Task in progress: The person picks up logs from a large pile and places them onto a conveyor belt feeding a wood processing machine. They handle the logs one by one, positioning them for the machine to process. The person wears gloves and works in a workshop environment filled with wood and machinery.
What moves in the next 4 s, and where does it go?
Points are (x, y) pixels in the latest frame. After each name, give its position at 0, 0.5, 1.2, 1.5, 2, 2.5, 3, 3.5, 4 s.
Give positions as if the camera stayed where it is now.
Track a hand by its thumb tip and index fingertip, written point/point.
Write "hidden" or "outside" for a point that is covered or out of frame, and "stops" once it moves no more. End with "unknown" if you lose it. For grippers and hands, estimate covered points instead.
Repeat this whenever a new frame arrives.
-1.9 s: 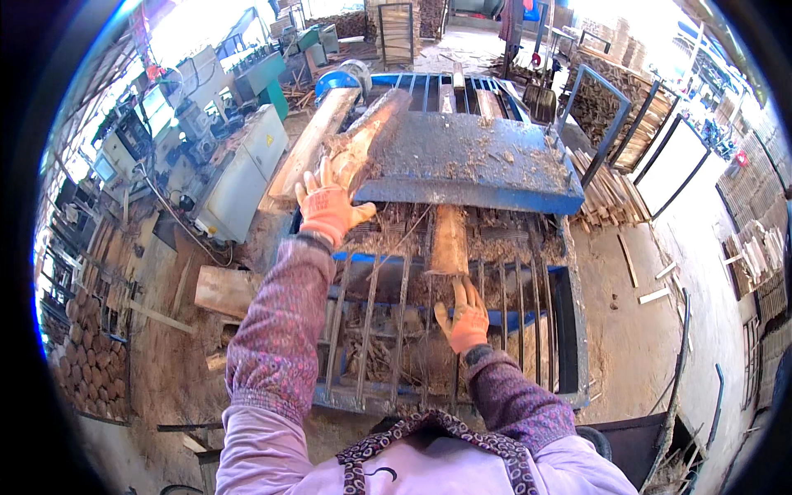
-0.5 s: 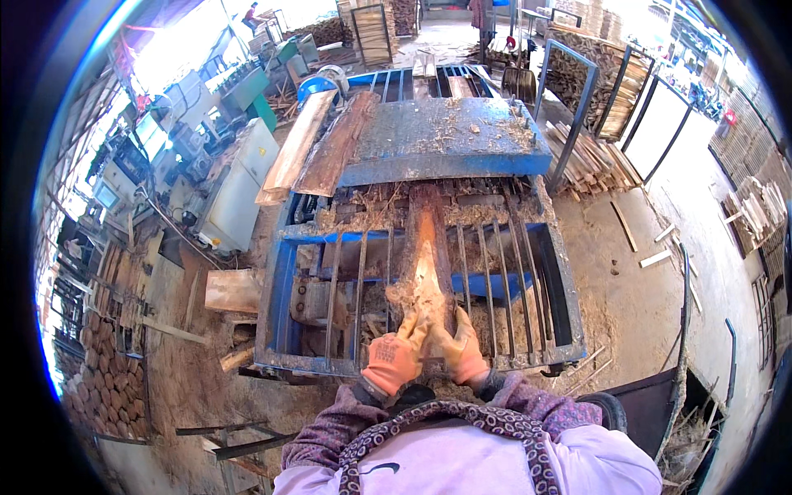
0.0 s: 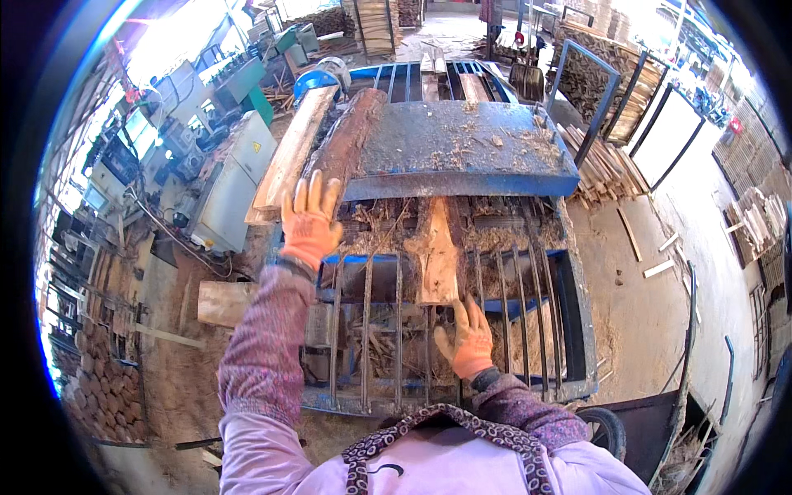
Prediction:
dark bark-covered slab: (346, 142) (434, 250) (468, 299) (461, 266) (457, 223) hidden hidden hidden hidden
long slab with orange stripe: (292, 148) (292, 148) (292, 148) (292, 148) (295, 136) (324, 245) (435, 348) (439, 310) (434, 272)
left hand: (337, 227)/(333, 183) (428, 381)/(436, 349) (458, 390)/(471, 356) (458, 346)/(463, 307) (299, 195)/(276, 167) (311, 316)/(318, 296) (432, 441)/(412, 396) (424, 402)/(418, 352) (276, 217)/(295, 220)
right hand: (441, 328)/(458, 299) (444, 334)/(437, 321) (481, 369)/(492, 344) (475, 332)/(487, 309) (464, 337)/(477, 314) (448, 345)/(460, 319) (446, 390)/(448, 372) (443, 382)/(460, 349) (446, 335)/(453, 307)

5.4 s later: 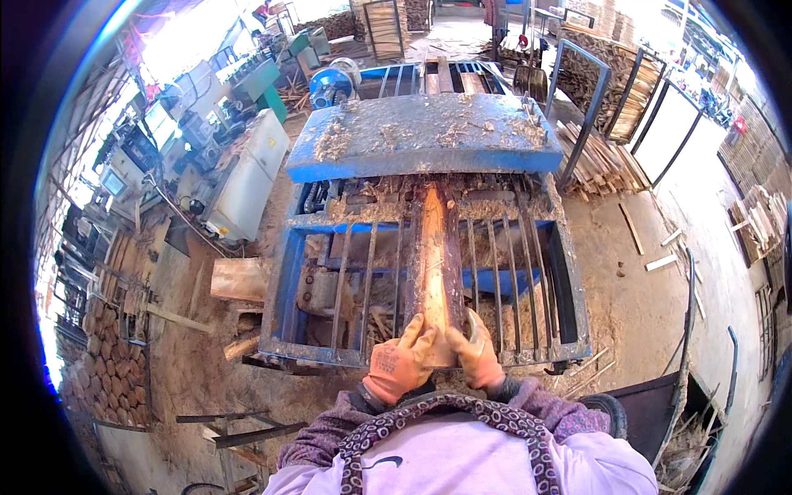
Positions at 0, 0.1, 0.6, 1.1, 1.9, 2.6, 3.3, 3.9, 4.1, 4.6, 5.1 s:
long pale slab with bark edges: (433, 272) (438, 252) (425, 225) (441, 198) hidden hidden hidden hidden hidden hidden hidden
narrow orange-brown log with bark: (243, 346) (243, 346) (243, 346) (243, 346) (243, 346) (243, 346) (243, 346) (243, 346) (243, 346) (232, 346) (225, 347)
left hand: (429, 359)/(433, 325) (432, 348)/(439, 316) (435, 286)/(437, 258) (389, 389)/(383, 370) (311, 473)/(309, 461) (320, 487)/(318, 482) (320, 478)/(320, 475) (279, 459)/(271, 455) (212, 441)/(199, 443) (233, 439)/(235, 439) (232, 441)/(236, 441)
right hand: (449, 327)/(453, 308) (445, 333)/(467, 304) (434, 333)/(445, 301) (438, 328)/(447, 302) (386, 415)/(394, 394) (383, 355)/(389, 350) (370, 417)/(375, 415) (343, 418)/(352, 420) (313, 387)/(320, 386) (262, 343)/(273, 333) (255, 350)/(266, 341)

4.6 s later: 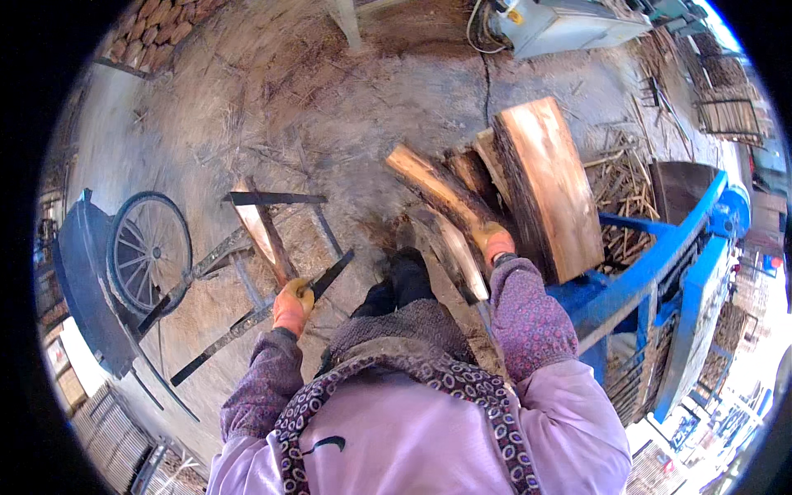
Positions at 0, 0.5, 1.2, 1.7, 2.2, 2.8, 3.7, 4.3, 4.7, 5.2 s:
narrow reddish slab with pale end: (264, 236) (265, 238) (266, 233) (237, 187) hidden hidden hidden hidden hidden hidden
narrow orange-brown log with bark: (443, 194) (434, 194) (449, 169) hidden hidden hidden hidden hidden hidden hidden
left hand: (306, 290)/(303, 283) (304, 295)/(306, 292) (298, 269)/(301, 274) (226, 131)/(229, 141) (232, 29)/(230, 40) outside/(260, 5) unknown
right hand: (470, 228)/(484, 225) (458, 229)/(473, 226) (448, 174)/(456, 175) (355, 54)/(368, 57) (323, 26)/(339, 30) (368, 38)/(376, 46) (500, 52)/(495, 62) (537, 78)/(534, 86) (578, 39)/(573, 48) (580, 44)/(575, 55)

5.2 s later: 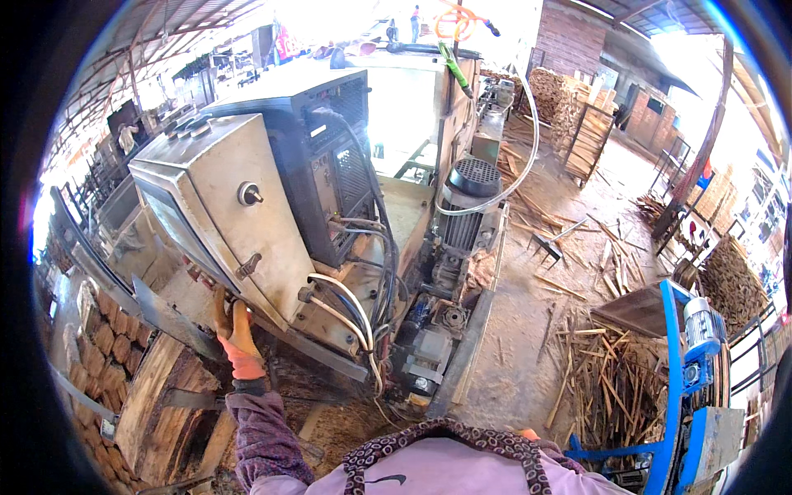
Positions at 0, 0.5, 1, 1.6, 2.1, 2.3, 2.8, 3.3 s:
left hand: (234, 307)/(224, 291) (237, 303)/(226, 291) (240, 305)/(230, 292) (235, 313)/(226, 298) (247, 298)/(241, 286) (237, 305)/(231, 294) stops

